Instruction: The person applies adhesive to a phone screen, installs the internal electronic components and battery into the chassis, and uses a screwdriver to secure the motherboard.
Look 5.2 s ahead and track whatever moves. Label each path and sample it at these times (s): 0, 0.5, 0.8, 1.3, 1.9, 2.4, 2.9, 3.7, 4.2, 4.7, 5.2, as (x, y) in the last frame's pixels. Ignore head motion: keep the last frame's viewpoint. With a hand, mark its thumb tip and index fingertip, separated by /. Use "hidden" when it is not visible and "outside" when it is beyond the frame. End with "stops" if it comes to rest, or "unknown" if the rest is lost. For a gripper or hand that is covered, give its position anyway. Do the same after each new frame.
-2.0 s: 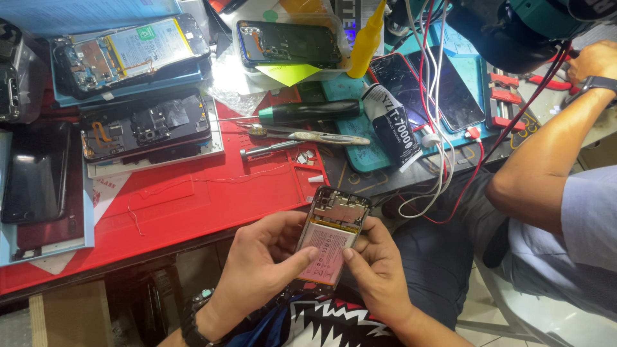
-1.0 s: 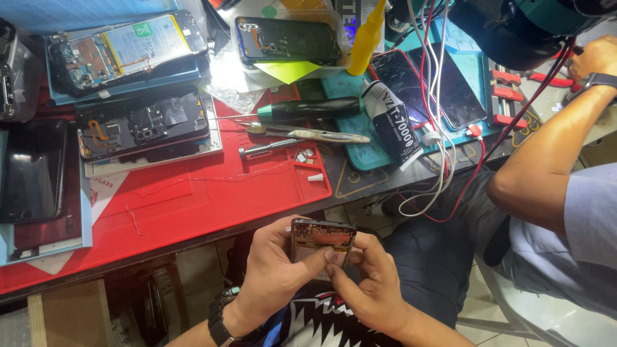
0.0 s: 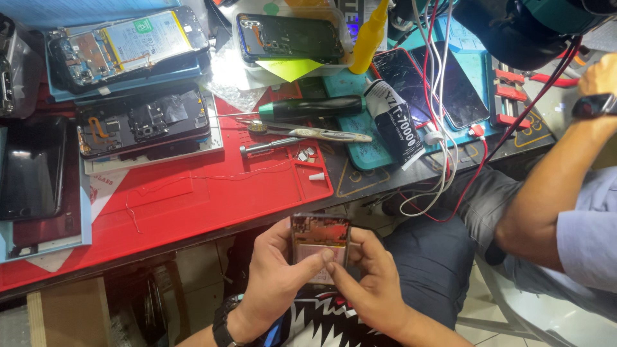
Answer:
open phone chassis with battery: (320, 251) (325, 253) (323, 253) (323, 253) (278, 229) (229, 209) (231, 203) stops
black and white T-7000 glue tube: (394, 122) (394, 122) (394, 122) (394, 122) (394, 122) (394, 122) (394, 122) (382, 115) (404, 119) (318, 241) (338, 267)
small white glue cap: (316, 176) (316, 176) (316, 176) (316, 176) (316, 176) hidden hidden hidden hidden hidden (371, 232)
black motherboard cover plate: (154, 117) (154, 117) (154, 117) (154, 117) (154, 117) (164, 115) (164, 115) (201, 161) (224, 189) (210, 187) (210, 187)
left hand: (326, 252)/(329, 231) (305, 245)/(308, 230) (303, 245)/(306, 234) (302, 246)/(305, 237) (113, 169)/(104, 161) (147, 134)/(139, 118) (148, 135)/(136, 114) (123, 113)/(127, 87) (204, 221)/(213, 185) (336, 249)/(329, 222) (356, 285)/(355, 246)
right hand: (330, 264)/(334, 233) (335, 266)/(339, 233) (332, 267)/(337, 238) (335, 267)/(337, 239) (280, 274)/(282, 180) (250, 239)/(207, 184) (271, 198)/(259, 172) (396, 113)/(394, 106) (393, 120)/(413, 113) (372, 239)/(372, 226) (377, 238)/(376, 220)

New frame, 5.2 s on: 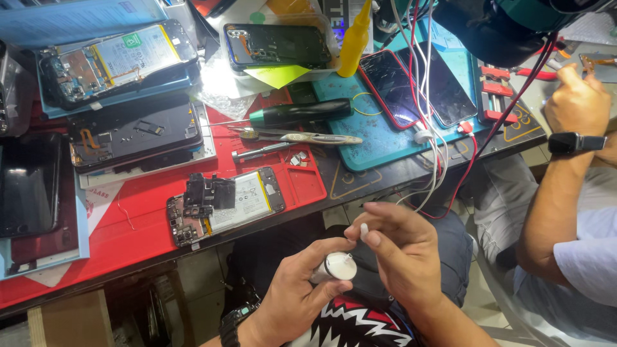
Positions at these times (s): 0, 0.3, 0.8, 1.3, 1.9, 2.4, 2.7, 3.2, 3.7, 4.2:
black and white T-7000 glue tube: (335, 268) (334, 270) (334, 271) (332, 272) (326, 267) (340, 276) (346, 274) (362, 258) (372, 95) (365, 95)
small white glue cap: (364, 231) (359, 236) (359, 241) (353, 245) (346, 252) (367, 269) (376, 273) (406, 263) (400, 138) (389, 143)
left hand: (353, 284)/(350, 246) (350, 285)/(350, 246) (350, 287)/(350, 248) (348, 286)/(347, 242) (345, 280)/(338, 248) (359, 296)/(350, 265) (358, 290)/(354, 244) (352, 297)/(359, 248) (205, 227)/(196, 190) (208, 222)/(195, 180)
right hand: (372, 237)/(370, 220) (368, 239)/(367, 227) (369, 236)/(369, 229) (362, 240)/(362, 236) (342, 257)/(350, 249) (350, 275)/(367, 266) (361, 308)/(363, 244) (383, 272)/(391, 237) (376, 134)/(398, 119) (365, 141)/(387, 122)

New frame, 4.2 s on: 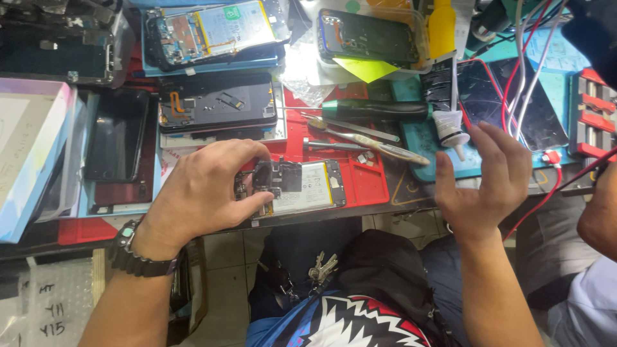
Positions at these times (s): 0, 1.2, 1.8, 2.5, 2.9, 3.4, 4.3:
open phone chassis with battery: (293, 190) (262, 200) (265, 198) (271, 198) (272, 194) (277, 195) (276, 189)
black motherboard cover plate: (275, 177) (243, 199) (245, 199) (245, 200) (248, 198) (249, 197) (246, 190)
left hand: (268, 198)/(264, 156) (242, 232)/(217, 171) (228, 234)/(220, 169) (233, 232)/(230, 197) (241, 232)/(233, 193) (232, 230)/(236, 194) (227, 223)/(228, 184)
right hand: (438, 150)/(470, 134) (263, 226)/(249, 200) (269, 222)/(254, 202) (275, 232)/(257, 220) (284, 231)/(260, 201) (293, 226)/(268, 185) (287, 217)/(278, 174)

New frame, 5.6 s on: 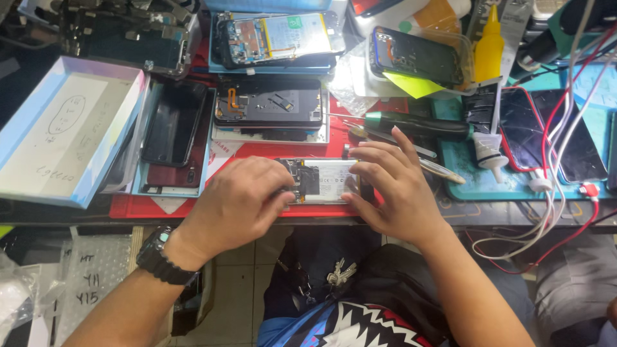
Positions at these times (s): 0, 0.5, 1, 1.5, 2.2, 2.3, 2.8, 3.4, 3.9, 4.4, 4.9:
small silver precision screwdriver: (374, 155) (374, 155) (374, 155) (360, 155) (323, 176) (324, 176) (319, 179) (318, 181) (314, 174) (306, 167) (305, 148)
left hand: (290, 199)/(287, 182) (263, 103)/(261, 101) (254, 86)/(240, 96) (275, 180)/(264, 173) (283, 178)/(281, 172) (283, 179)/(281, 174) (285, 185)/(282, 178) (286, 187)/(284, 180) (294, 197)/(295, 179) (280, 182)/(279, 172) (248, 94)/(244, 93)
right hand: (346, 193)/(354, 171) (440, 150)/(443, 144) (419, 146)/(432, 159) (375, 161)/(372, 153) (322, 185)/(345, 145) (323, 184)/(346, 145) (320, 187)/(332, 152) (314, 189)/(335, 161) (315, 180)/(320, 153) (309, 168)/(308, 145) (301, 161)/(296, 130)

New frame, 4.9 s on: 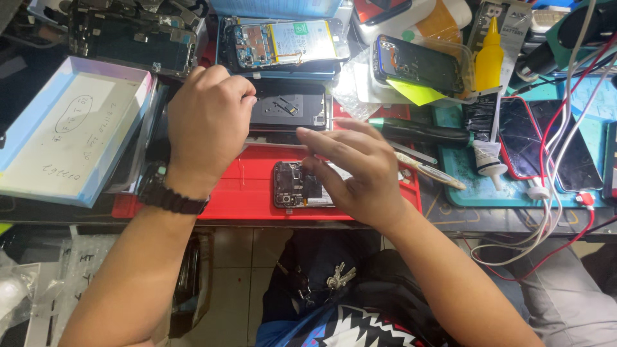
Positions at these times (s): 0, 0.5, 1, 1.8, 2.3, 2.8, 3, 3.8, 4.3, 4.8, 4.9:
open phone chassis with battery: (316, 187) (316, 187) (316, 187) (316, 187) (316, 187) (316, 187) (316, 187) (316, 187) (314, 170) stops
small silver precision screwdriver: (309, 151) (306, 154) (300, 159) (300, 163) (306, 165) (303, 171) (301, 170) (301, 182) (307, 190) hidden hidden
left hand: (253, 98)/(249, 96) (253, 90)/(249, 97) (281, 155)/(264, 157) (292, 192)/(282, 185) (286, 188)/(282, 182) (285, 189)/(280, 182) (285, 188)/(280, 180) (286, 197)/(280, 189) (299, 224)/(295, 203) stops
right hand: (305, 164)/(301, 134) (301, 158)/(294, 136) (296, 166)/(292, 140) (302, 161)/(291, 133) (301, 172)/(311, 133) (298, 180)/(305, 144) (296, 180)/(301, 144) (298, 190)/(310, 159) (308, 198)/(313, 175) (313, 200)/(307, 178) (313, 202)/(303, 179)

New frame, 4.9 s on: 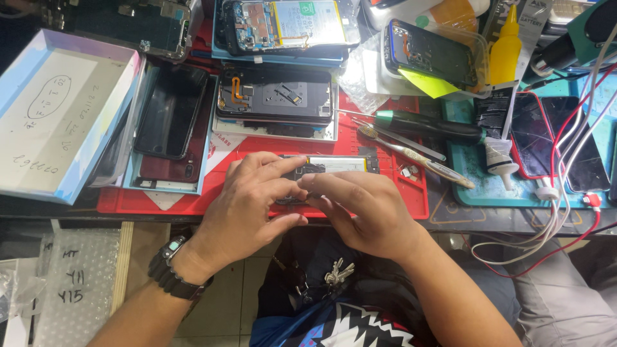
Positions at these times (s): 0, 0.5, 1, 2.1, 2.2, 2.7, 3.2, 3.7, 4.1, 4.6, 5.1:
open phone chassis with battery: (328, 166) (320, 185) stops
small silver precision screwdriver: hidden hidden hidden hidden hidden hidden hidden (319, 165) (329, 156) (319, 155) (313, 159)
left hand: (301, 223)/(301, 198) (250, 124)/(246, 116) (268, 95)/(259, 97) (289, 176)/(283, 169) (289, 175)/(283, 168) (288, 172)/(285, 163) (290, 164)/(286, 161) (295, 165)/(284, 162) (296, 168)/(287, 163) stops
right hand: (319, 198)/(311, 175) (311, 195)/(302, 171) (310, 191)/(300, 164) (299, 204)/(297, 165) (314, 191)/(293, 165) (311, 190)/(300, 163) (304, 198)/(296, 176) (316, 169)/(314, 145) (337, 157)/(352, 128) (330, 156)/(337, 135) (315, 161)/(327, 139)

